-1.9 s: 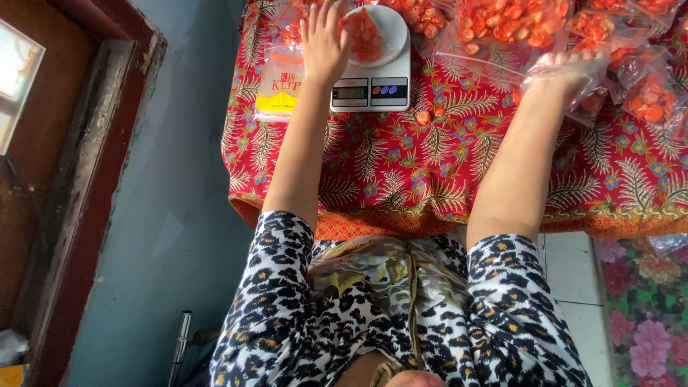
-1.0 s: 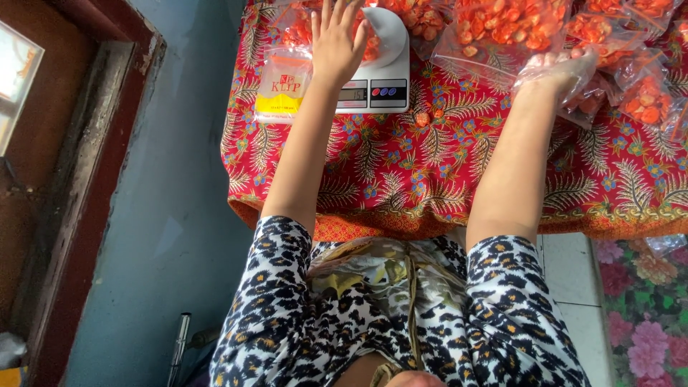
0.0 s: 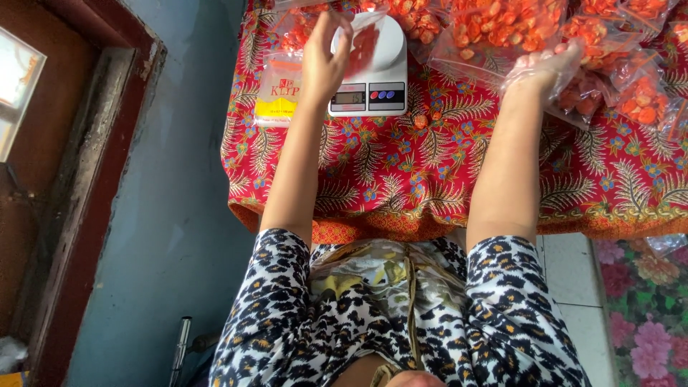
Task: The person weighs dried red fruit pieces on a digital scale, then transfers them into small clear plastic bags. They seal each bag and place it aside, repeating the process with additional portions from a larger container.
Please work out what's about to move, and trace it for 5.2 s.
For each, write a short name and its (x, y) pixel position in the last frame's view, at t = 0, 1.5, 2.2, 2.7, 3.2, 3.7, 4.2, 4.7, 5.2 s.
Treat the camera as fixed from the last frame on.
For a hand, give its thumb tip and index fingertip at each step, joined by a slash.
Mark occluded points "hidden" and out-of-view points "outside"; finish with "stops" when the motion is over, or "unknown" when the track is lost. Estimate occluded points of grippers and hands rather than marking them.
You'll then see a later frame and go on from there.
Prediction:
small zip bag of dried red pieces: (361, 43) (368, 125) (368, 125) (371, 110) (380, 91) (378, 80) (377, 79) (378, 81) (380, 84)
left hand: (344, 32)/(350, 31) (365, 84)/(371, 95) (365, 84)/(368, 94) (357, 68)/(363, 75) (378, 96)/(374, 77) (370, 82)/(369, 77) (369, 80)/(370, 71) (371, 83)/(372, 73) (374, 86)/(372, 74)
right hand: (581, 42)/(560, 51) (529, 27)/(509, 42) (526, 23)/(504, 36) (403, 66)/(402, 66) (403, 62)/(398, 70) (406, 60)/(411, 66) (409, 58)/(408, 64) (407, 63)/(408, 64) (407, 63)/(407, 64)

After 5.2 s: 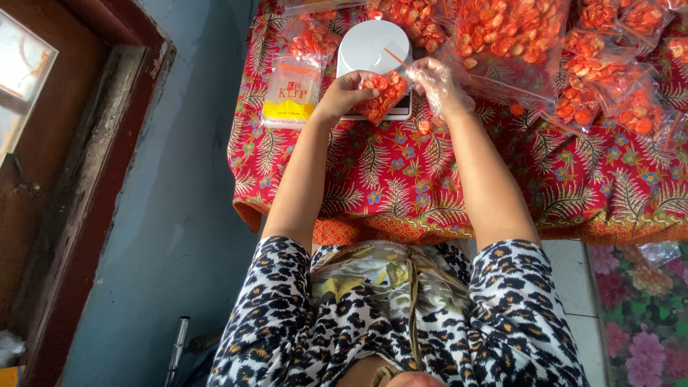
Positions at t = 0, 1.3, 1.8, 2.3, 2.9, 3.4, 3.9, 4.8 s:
small zip bag of dried red pieces: (385, 90) (387, 94) (388, 97) (388, 99) (393, 97) (378, 69) (374, 66) (431, 33)
left hand: (379, 93)/(377, 81) (379, 96)/(379, 83) (380, 98)/(380, 85) (381, 99)/(379, 90) (383, 111)/(376, 101) (377, 87)/(364, 66) (380, 91)/(381, 74) (347, 56)/(350, 48)
right hand: (412, 71)/(412, 72) (407, 70)/(407, 72) (405, 70)/(404, 72) (406, 70)/(405, 72) (409, 68)/(410, 67) (430, 49)/(423, 39) (389, 85)/(385, 76) (445, 40)/(441, 43)

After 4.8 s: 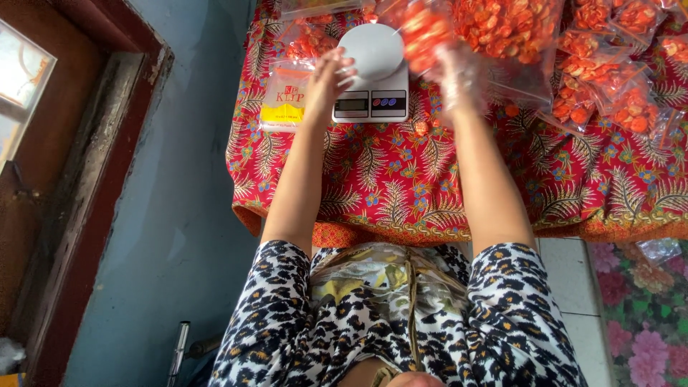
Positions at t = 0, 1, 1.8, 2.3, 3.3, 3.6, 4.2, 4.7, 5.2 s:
small zip bag of dried red pieces: (424, 34) (593, 57) stops
KLIP pack of plastic bags with yellow label: (287, 97) (292, 94) (381, 93) stops
left hand: (342, 59)/(345, 51) (320, 93)/(263, 55) (400, 119)/(390, 58) (395, 118)/(411, 74) (404, 112)/(409, 78) (405, 113)/(409, 77) (401, 116)/(389, 55) (402, 117)/(391, 57) (400, 117)/(398, 61)
right hand: (438, 41)/(435, 44) (528, 23)/(519, 35) (416, 65)/(414, 51) (415, 58)/(418, 50) (416, 60)/(421, 52) (423, 60)/(423, 59) (414, 65)/(414, 61) (419, 66)/(418, 60) (421, 61)/(421, 60)

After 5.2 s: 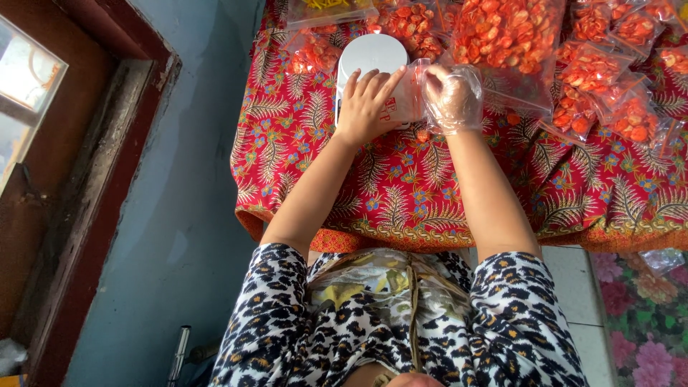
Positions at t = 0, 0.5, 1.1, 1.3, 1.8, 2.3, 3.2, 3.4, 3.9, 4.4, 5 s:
KLIP pack of plastic bags with yellow label: (383, 100) (382, 100) (382, 100) (384, 98) (384, 95) (386, 96) (384, 96) (383, 96) (385, 97) (381, 80) (304, 103)
small empty clear zip bag: hidden hidden hidden hidden hidden hidden hidden hidden (420, 87) (442, 62) (453, 63)
left hand: (403, 125)/(400, 70) (405, 124)/(399, 68) (406, 122)/(395, 65) (405, 121)/(395, 65) (401, 116)/(391, 62) (405, 118)/(400, 67) (403, 120)/(390, 61) (403, 120)/(388, 61) (405, 122)/(392, 62) (396, 104)/(355, 50) (371, 88)/(351, 48)
right hand: (424, 70)/(423, 69) (423, 71)/(422, 69) (419, 75)/(419, 74) (423, 74)/(421, 74) (411, 79)/(418, 80) (427, 67)/(428, 60) (419, 75)/(420, 77) (417, 76)/(418, 80) (421, 75)/(422, 78) (479, 51)/(471, 50) (476, 51)/(471, 49)

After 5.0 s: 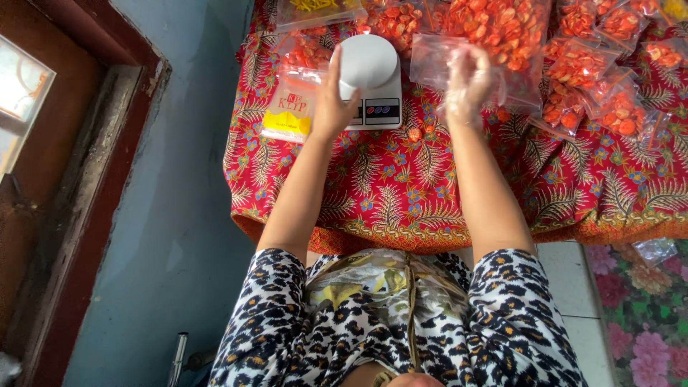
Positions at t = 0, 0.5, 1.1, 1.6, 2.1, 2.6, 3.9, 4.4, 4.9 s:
small empty clear zip bag: (439, 61) (399, 87) (393, 91) (396, 81) (398, 98) (401, 95) (409, 95) (412, 92) (420, 80)
left hand: (359, 88)/(337, 49) (376, 95)/(377, 80) (380, 98)/(375, 91) (379, 99)/(371, 71) (380, 95)/(380, 95) (387, 105)/(388, 101) (399, 104)/(392, 121) (405, 113)/(401, 123) (407, 123)/(401, 128)
right hand: (460, 49)/(456, 47) (380, 90)/(377, 92) (382, 97)/(384, 91) (387, 89)/(387, 90) (378, 98)/(386, 89) (387, 85)/(389, 81) (381, 89)/(418, 46) (389, 86)/(406, 67) (427, 69)/(422, 87)

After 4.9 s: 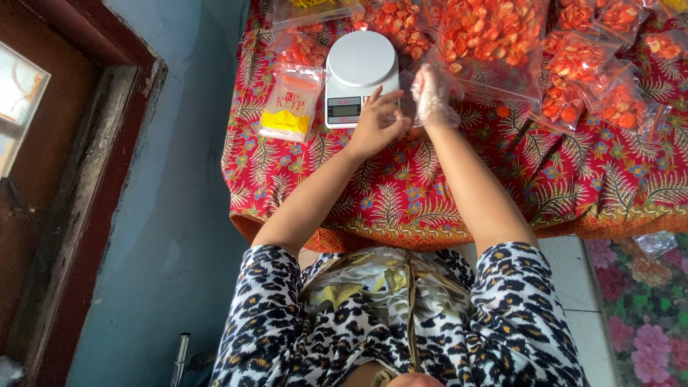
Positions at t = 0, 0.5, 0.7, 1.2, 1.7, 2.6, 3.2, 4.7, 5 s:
small empty clear zip bag: (419, 77) (424, 73) (426, 71) (423, 73) (421, 77) (402, 97) (397, 101) (406, 98) (409, 97)
left hand: (407, 120)/(401, 126) (396, 130)/(396, 113) (383, 118)/(369, 118) (370, 108)/(353, 86) (374, 117)/(373, 104) (390, 96)/(380, 72) (392, 105)/(386, 109) (399, 108)/(399, 107) (401, 113)/(401, 110)
right hand: (427, 66)/(421, 84) (443, 57)/(436, 80) (447, 54)/(441, 76) (441, 55)/(430, 74) (427, 62)/(419, 74) (388, 90)/(384, 85) (381, 92)/(377, 88) (403, 82)/(402, 89) (385, 87)/(402, 67)

